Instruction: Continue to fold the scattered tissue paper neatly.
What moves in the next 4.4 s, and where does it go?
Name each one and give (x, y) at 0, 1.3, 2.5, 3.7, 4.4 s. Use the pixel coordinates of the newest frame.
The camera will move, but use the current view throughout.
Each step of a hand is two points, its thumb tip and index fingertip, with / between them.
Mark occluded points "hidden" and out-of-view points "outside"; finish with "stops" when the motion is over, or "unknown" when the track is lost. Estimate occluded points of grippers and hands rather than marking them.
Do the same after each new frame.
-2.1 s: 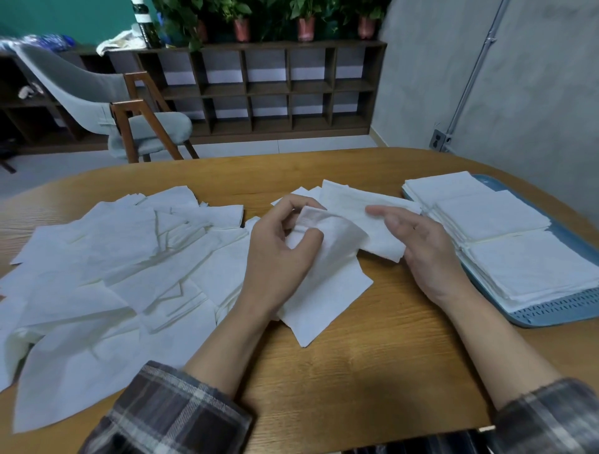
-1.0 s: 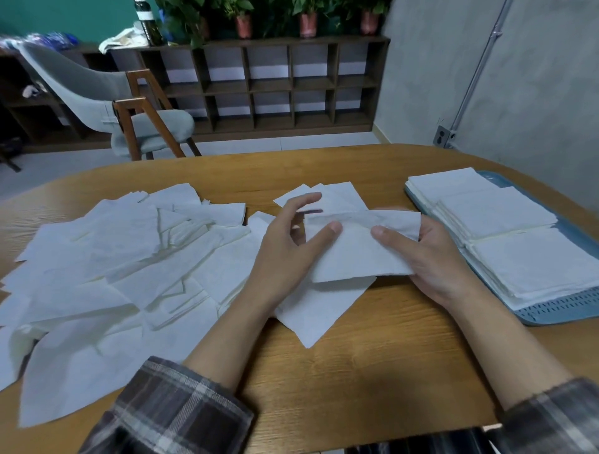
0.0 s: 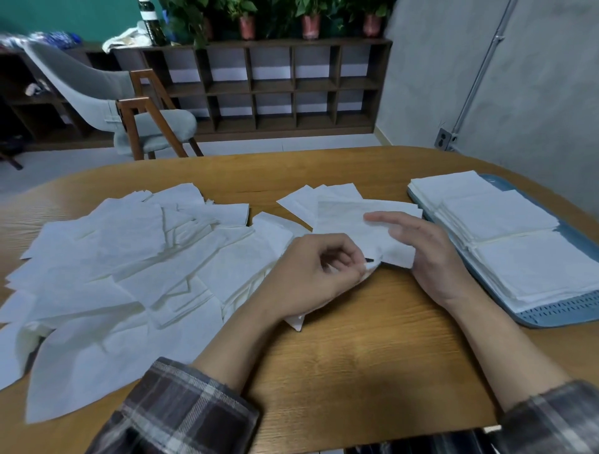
stack of folded white tissues: (367, 227) (366, 247) (392, 211) (369, 241) (367, 236)
white tissue sheet: (360, 265) (366, 247) hidden hidden hidden
white tissue sheet: hidden hidden (326, 230) (353, 235) (367, 236)
left hand: (358, 270)/(358, 272) (345, 238)/(335, 215) (350, 245)/(352, 253) (321, 224)/(325, 223) (349, 227)/(322, 193)
right hand: (387, 229)/(367, 218) (377, 236)/(393, 188) (411, 227)/(393, 201) (368, 242)/(380, 186) (378, 230)/(402, 175)

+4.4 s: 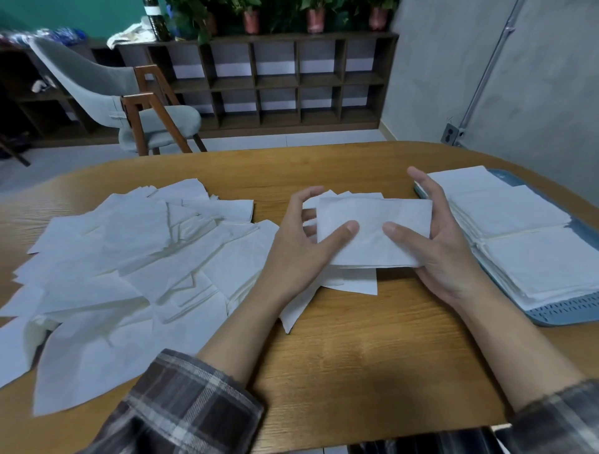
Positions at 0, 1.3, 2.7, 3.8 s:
stack of folded white tissues: (373, 232) (387, 236) (365, 236) (382, 220)
white tissue sheet: (351, 279) (365, 230) (365, 236) hidden
white tissue sheet: hidden hidden (328, 281) (364, 268)
left hand: (355, 223)/(327, 188) (360, 232)/(353, 215) (342, 231)/(328, 199) (362, 250)/(373, 248)
right hand: (384, 226)/(409, 170) (380, 231)/(378, 238) (384, 233)/(381, 200) (404, 207)/(385, 209)

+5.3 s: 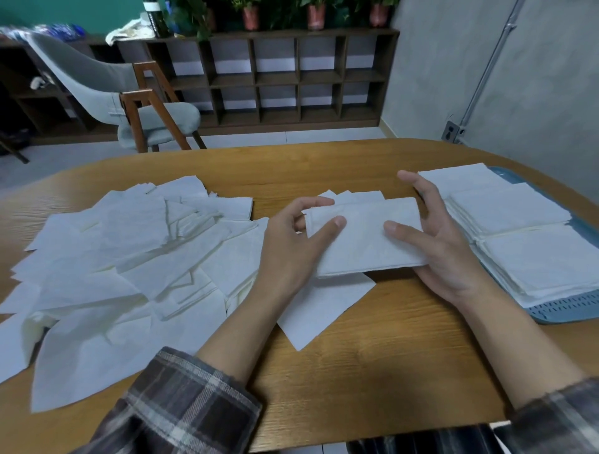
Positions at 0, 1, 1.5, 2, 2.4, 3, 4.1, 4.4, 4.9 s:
stack of folded white tissues: (365, 237) (390, 239) (374, 239) (368, 239) (361, 247) (363, 236) (385, 217) (372, 219) (363, 232)
white tissue sheet: (320, 307) (353, 263) (365, 245) (360, 244) (361, 248) (363, 236) hidden hidden hidden
white tissue sheet: hidden hidden hidden hidden hidden hidden (385, 275) (372, 242) (357, 224)
left hand: (340, 216)/(331, 202) (362, 243)/(365, 223) (345, 228)/(335, 211) (336, 221)/(332, 219) (344, 225)/(338, 222) (338, 221)/(325, 197) (384, 282)/(379, 281) (356, 230)/(355, 235) (339, 218)/(326, 196)
right hand: (387, 226)/(393, 178) (386, 213)/(372, 225) (388, 214)/(385, 228) (386, 213)/(380, 216) (372, 232)/(368, 210) (380, 237)/(368, 218) (402, 223)/(385, 204) (379, 224)/(369, 226) (391, 219)/(384, 206)

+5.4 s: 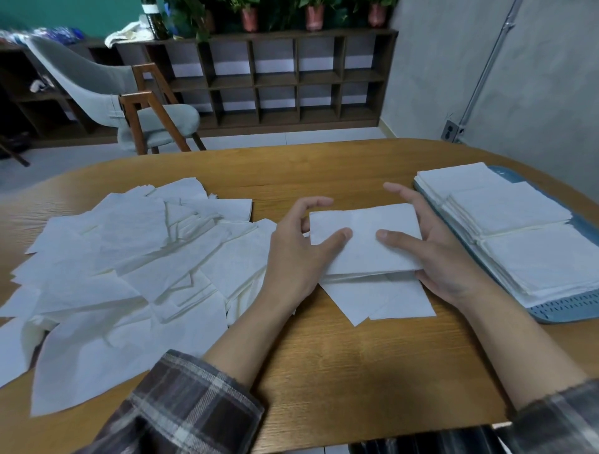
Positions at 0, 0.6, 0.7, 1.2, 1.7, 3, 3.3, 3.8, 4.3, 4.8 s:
stack of folded white tissues: (366, 241) (370, 228) (380, 221) (383, 222) (374, 234) (388, 216) (383, 219) (364, 230) (360, 257) (368, 245)
white tissue sheet: (352, 298) (352, 298) (352, 298) (368, 291) (358, 244) hidden hidden hidden hidden hidden
white tissue sheet: (405, 296) (405, 296) (405, 296) (405, 296) (405, 296) (405, 296) (392, 281) (360, 258) (360, 256) (370, 245)
left hand: (350, 228)/(333, 203) (348, 236)/(330, 190) (341, 249)/(345, 216) (353, 276)/(357, 271) (350, 235)/(339, 220) (357, 271)/(371, 263) (371, 284)/(371, 280) (352, 239)/(352, 232) (351, 240)/(345, 219) (346, 224)/(337, 204)
right hand: (377, 232)/(385, 182) (382, 234)/(373, 215) (395, 228)/(384, 208) (395, 225)/(384, 210) (381, 225)/(372, 221) (402, 220)/(395, 201) (401, 221)/(390, 203) (374, 234)/(366, 226) (366, 243)/(366, 192) (378, 226)/(395, 172)

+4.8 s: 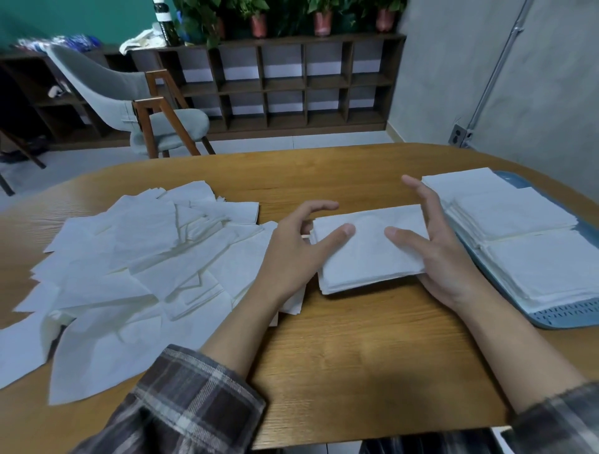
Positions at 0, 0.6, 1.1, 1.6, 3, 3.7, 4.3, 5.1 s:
stack of folded white tissues: (371, 248) (352, 246) (372, 245) (394, 226) (356, 248) (358, 234) (388, 221) (374, 233)
white tissue sheet: hidden hidden (290, 268) (323, 264) (356, 246) (358, 234) hidden hidden
white tissue sheet: hidden hidden hidden hidden hidden (314, 288) (333, 257) (361, 253)
left hand: (350, 227)/(341, 207) (327, 231)/(312, 211) (289, 261)/(279, 239) (316, 255)/(322, 244) (342, 233)/(336, 206) (331, 227)/(315, 193) (344, 275)/(333, 266) (344, 240)/(343, 226)
right hand: (381, 229)/(398, 177) (400, 237)/(372, 194) (386, 242)/(374, 221) (408, 226)/(400, 200) (368, 241)/(363, 203) (385, 233)/(378, 191) (396, 224)/(388, 206) (381, 231)/(373, 222)

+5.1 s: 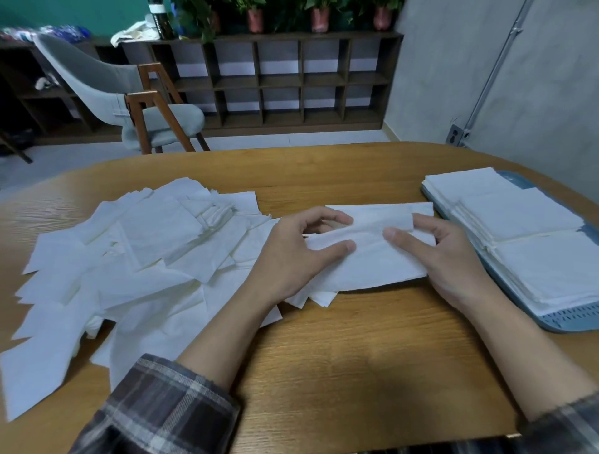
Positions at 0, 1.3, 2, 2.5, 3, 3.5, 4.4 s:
stack of folded white tissues: (382, 234) (373, 236) (396, 219) (395, 216) (382, 233) (369, 243) (364, 237)
white tissue sheet: (370, 255) (374, 236) hidden hidden hidden hidden hidden
white tissue sheet: hidden (327, 286) (327, 286) (344, 258) (370, 245) (367, 241) (364, 235)
left hand: (351, 241)/(350, 226) (354, 231)/(337, 197) (350, 267)/(341, 255) (339, 259)/(338, 259) (341, 227)/(346, 227) (350, 233)/(345, 208) (340, 227)/(325, 192)
right hand: (389, 232)/(381, 222) (383, 229)/(411, 172) (408, 224)/(401, 208) (411, 222)/(401, 205) (400, 222)/(376, 227) (388, 237)/(376, 221) (391, 235)/(376, 215)

